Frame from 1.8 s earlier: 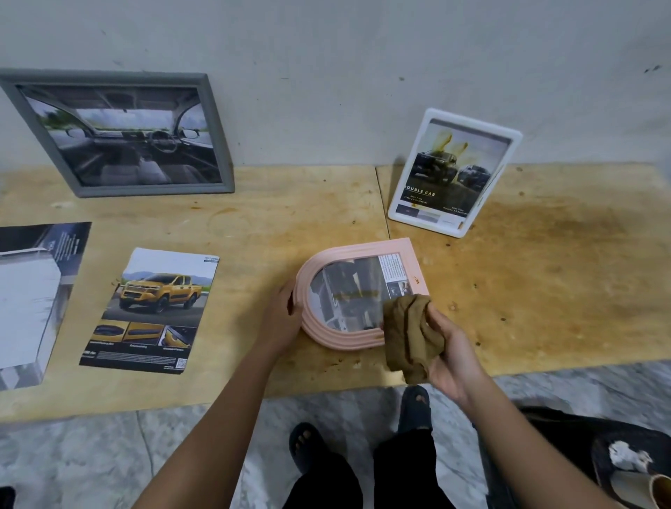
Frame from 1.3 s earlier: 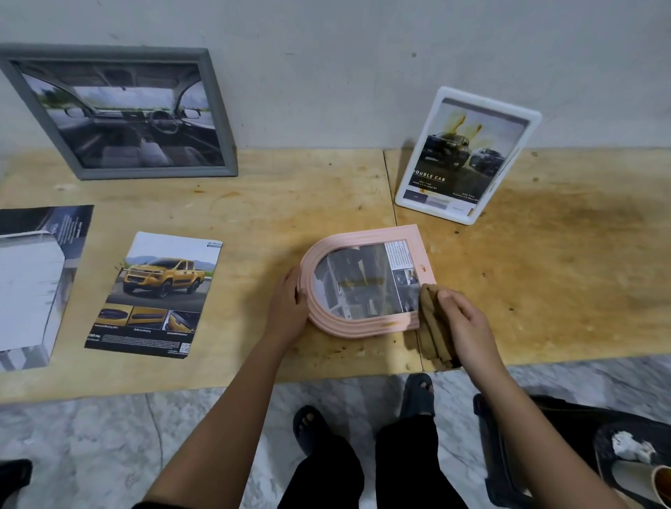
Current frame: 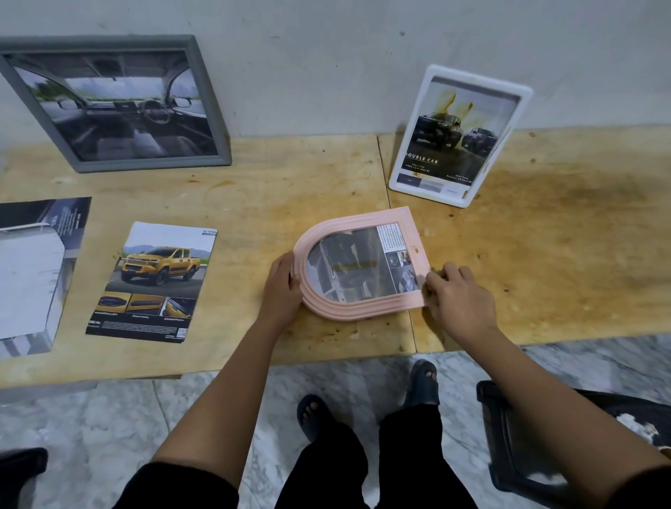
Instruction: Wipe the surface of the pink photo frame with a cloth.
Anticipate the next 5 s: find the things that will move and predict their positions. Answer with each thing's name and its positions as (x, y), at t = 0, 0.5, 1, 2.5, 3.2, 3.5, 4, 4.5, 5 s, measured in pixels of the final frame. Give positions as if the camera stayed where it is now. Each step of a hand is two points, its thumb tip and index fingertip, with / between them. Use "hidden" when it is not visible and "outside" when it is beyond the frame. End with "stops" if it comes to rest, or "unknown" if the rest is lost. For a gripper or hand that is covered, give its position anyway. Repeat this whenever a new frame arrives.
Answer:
brown cloth: (432, 296) (429, 281) (415, 255) (416, 224) (360, 232) (374, 222) (382, 236) (329, 255) (383, 283)
left hand: (294, 275)/(294, 252) (296, 277)/(289, 251) (296, 277)/(287, 252) (299, 275)/(285, 251) (296, 270)/(287, 250) (305, 270)/(288, 250) (312, 271)/(286, 249) (310, 271)/(288, 250) (306, 271)/(286, 247)
right hand: (436, 305)/(438, 291) (431, 284)/(433, 278) (419, 248)/(423, 239) (420, 201)/(415, 198) (356, 204)/(346, 200) (378, 207)/(367, 209) (386, 220)/(378, 213) (337, 253)/(326, 237) (382, 270)/(375, 282)

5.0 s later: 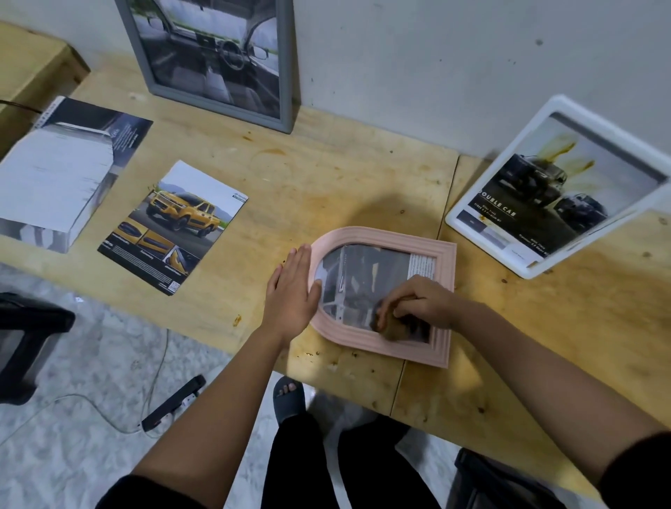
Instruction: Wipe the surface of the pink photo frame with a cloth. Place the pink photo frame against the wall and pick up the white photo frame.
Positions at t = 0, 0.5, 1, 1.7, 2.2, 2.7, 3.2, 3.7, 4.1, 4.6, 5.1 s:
pink arched photo frame: (381, 294) (378, 294) (379, 290) (375, 287) (359, 170) (388, 92) (390, 91) (381, 87) stops
brown cloth: (393, 320) (381, 301) (511, 313) (522, 348) stops
white photo frame: (558, 187) (558, 187) (558, 187) (558, 187) (558, 187) (558, 187) (558, 187) (558, 187) (552, 199) (457, 216) (365, 267)
brown backing board with stand: hidden hidden hidden hidden hidden hidden hidden hidden hidden (465, 213) (366, 264)
left hand: (314, 276)/(305, 243) (316, 278)/(306, 244) (315, 276)/(304, 244) (310, 279)/(306, 259) (317, 99)/(312, 77) (382, 2)/outside (370, 11)/outside (501, 59)/(510, 54) (563, 87)/(556, 94) (414, 120)/(423, 116) (321, 201)/(332, 201)
right hand: (391, 312)/(377, 322) (395, 289)/(377, 295) (533, 318)/(524, 295) (428, 328)/(448, 318) (363, 237)/(365, 231) (350, 153)/(351, 155) (351, 144)/(358, 153) (487, 248)/(488, 245) (540, 268)/(549, 252) (489, 290)/(496, 290) (390, 339)/(391, 337)

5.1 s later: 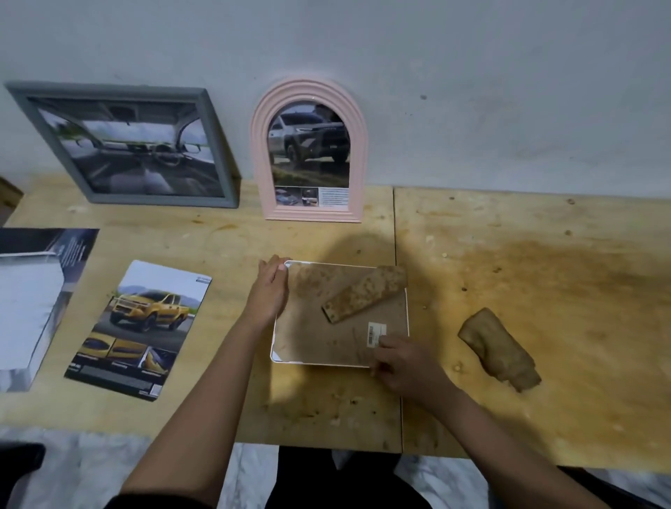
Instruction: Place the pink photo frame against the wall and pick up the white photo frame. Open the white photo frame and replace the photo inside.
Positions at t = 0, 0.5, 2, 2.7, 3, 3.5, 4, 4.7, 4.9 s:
white photo frame: (340, 314) (345, 324) (349, 338) (347, 322) (345, 320) (345, 320) (349, 322) (344, 319) (344, 319)
brown backing board with stand: (340, 314) (346, 326) (343, 319) (484, 247) (504, 266) (480, 265) stops
photo of two pickup trucks: hidden hidden (345, 354) (345, 354) (345, 354) (351, 341) (349, 330) (110, 290) (1, 295)
left hand: (283, 265)/(294, 260) (296, 351)/(268, 321) (304, 357)/(275, 326) (306, 358)/(276, 327) (304, 358)/(274, 326) (304, 357)/(275, 327) (304, 357)/(279, 327) (109, 325)/(111, 304) outside
right hand: (382, 376)/(381, 374) (296, 299)/(291, 276) (307, 297)/(292, 279) (513, 287)/(504, 277) (506, 308)/(513, 304) (378, 315)/(394, 282) (367, 333)/(382, 307) (147, 329)/(191, 286) (39, 344)/(78, 305)

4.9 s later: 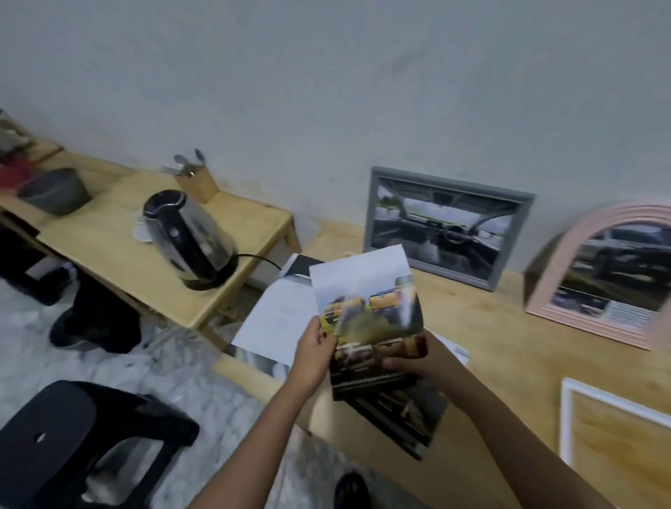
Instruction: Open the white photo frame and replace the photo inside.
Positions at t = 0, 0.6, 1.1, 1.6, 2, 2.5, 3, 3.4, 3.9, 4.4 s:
photo of two pickup trucks: (369, 320) (298, 323) (294, 326) stops
photo of one yellow pickup truck: (411, 411) (411, 411) (403, 378) (417, 386) (610, 388) outside (655, 472) stops
left hand: (336, 336)/(339, 327) (298, 325)/(279, 305) (310, 336)/(302, 311) (316, 352)/(313, 336) (404, 319)/(398, 311) (612, 443)/(594, 421) (623, 476)/(608, 427) (653, 462)/(641, 427) outside outside
right hand: (381, 370)/(391, 343) (299, 355)/(310, 361) (406, 370)/(460, 374) (440, 376)/(450, 365) (646, 385)/(640, 356) outside/(642, 477) outside/(668, 465) outside outside outside

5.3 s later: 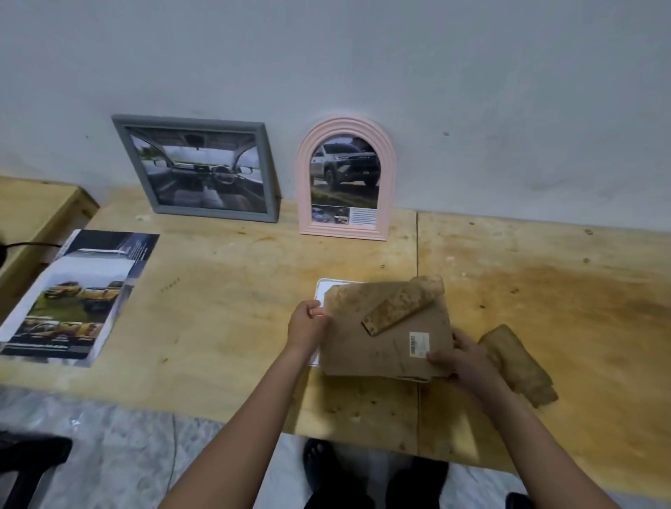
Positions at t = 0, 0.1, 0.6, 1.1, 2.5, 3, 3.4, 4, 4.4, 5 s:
white photo frame: (367, 329) (367, 329) (367, 329) (367, 328) (371, 329) (371, 329) (371, 329) (371, 329) (367, 328) (374, 316)
brown backing board with stand: (386, 329) (389, 330) (371, 329) (370, 328) (370, 329) (371, 330) (372, 331) (371, 330) (367, 329) (375, 317)
left hand: (331, 316)/(324, 306) (338, 319)/(327, 303) (321, 322)/(316, 313) (338, 343)/(318, 314) (364, 353)/(367, 292) (366, 359)/(360, 290) (366, 357)/(362, 289) (365, 358)/(363, 287) (361, 347)/(349, 292) (327, 294)/(320, 283)
right hand: (425, 354)/(430, 334) (427, 352)/(439, 334) (408, 358)/(432, 330) (403, 359)/(433, 326) (400, 359)/(411, 306) (406, 369)/(385, 301) (408, 360)/(385, 301) (405, 359)/(385, 299) (409, 348)/(420, 321) (410, 298)/(436, 301)

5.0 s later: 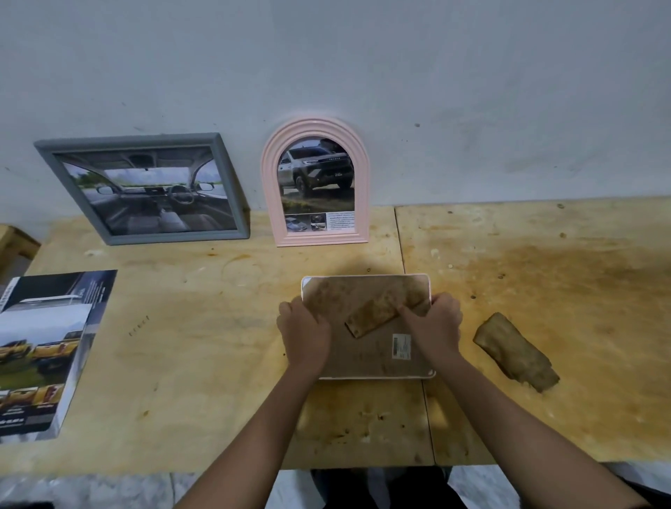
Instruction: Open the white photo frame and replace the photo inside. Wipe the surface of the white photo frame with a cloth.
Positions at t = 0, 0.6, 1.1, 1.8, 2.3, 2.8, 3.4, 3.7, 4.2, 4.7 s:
brown cloth: (516, 352) (516, 352) (500, 336) (403, 285) (355, 280) (342, 303) (356, 336) (369, 341) (408, 332) (442, 297)
white photo frame: (367, 326) (393, 314) (389, 319) (386, 317) (380, 309) (380, 310) (381, 314) stops
photo of one yellow pickup truck: hidden (393, 315) (390, 319) (379, 318) (380, 309) (380, 308) (381, 312) (382, 312) (380, 314) (380, 317)
left hand: (314, 311)/(305, 300) (341, 353)/(339, 328) (334, 353)/(327, 343) (333, 354)/(328, 344) (333, 354)/(327, 343) (335, 352)/(328, 342) (298, 326)/(298, 320) (323, 307)/(317, 303) (324, 310)/(323, 307) (326, 318)/(321, 310)
right hand: (401, 302)/(427, 301) (462, 365)/(456, 329) (501, 350)/(504, 327) (381, 284)/(381, 264) (332, 289)/(319, 272) (329, 316)/(311, 309) (323, 356)/(325, 324) (334, 365)/(334, 353) (395, 368)/(382, 357) (435, 298)/(442, 273)

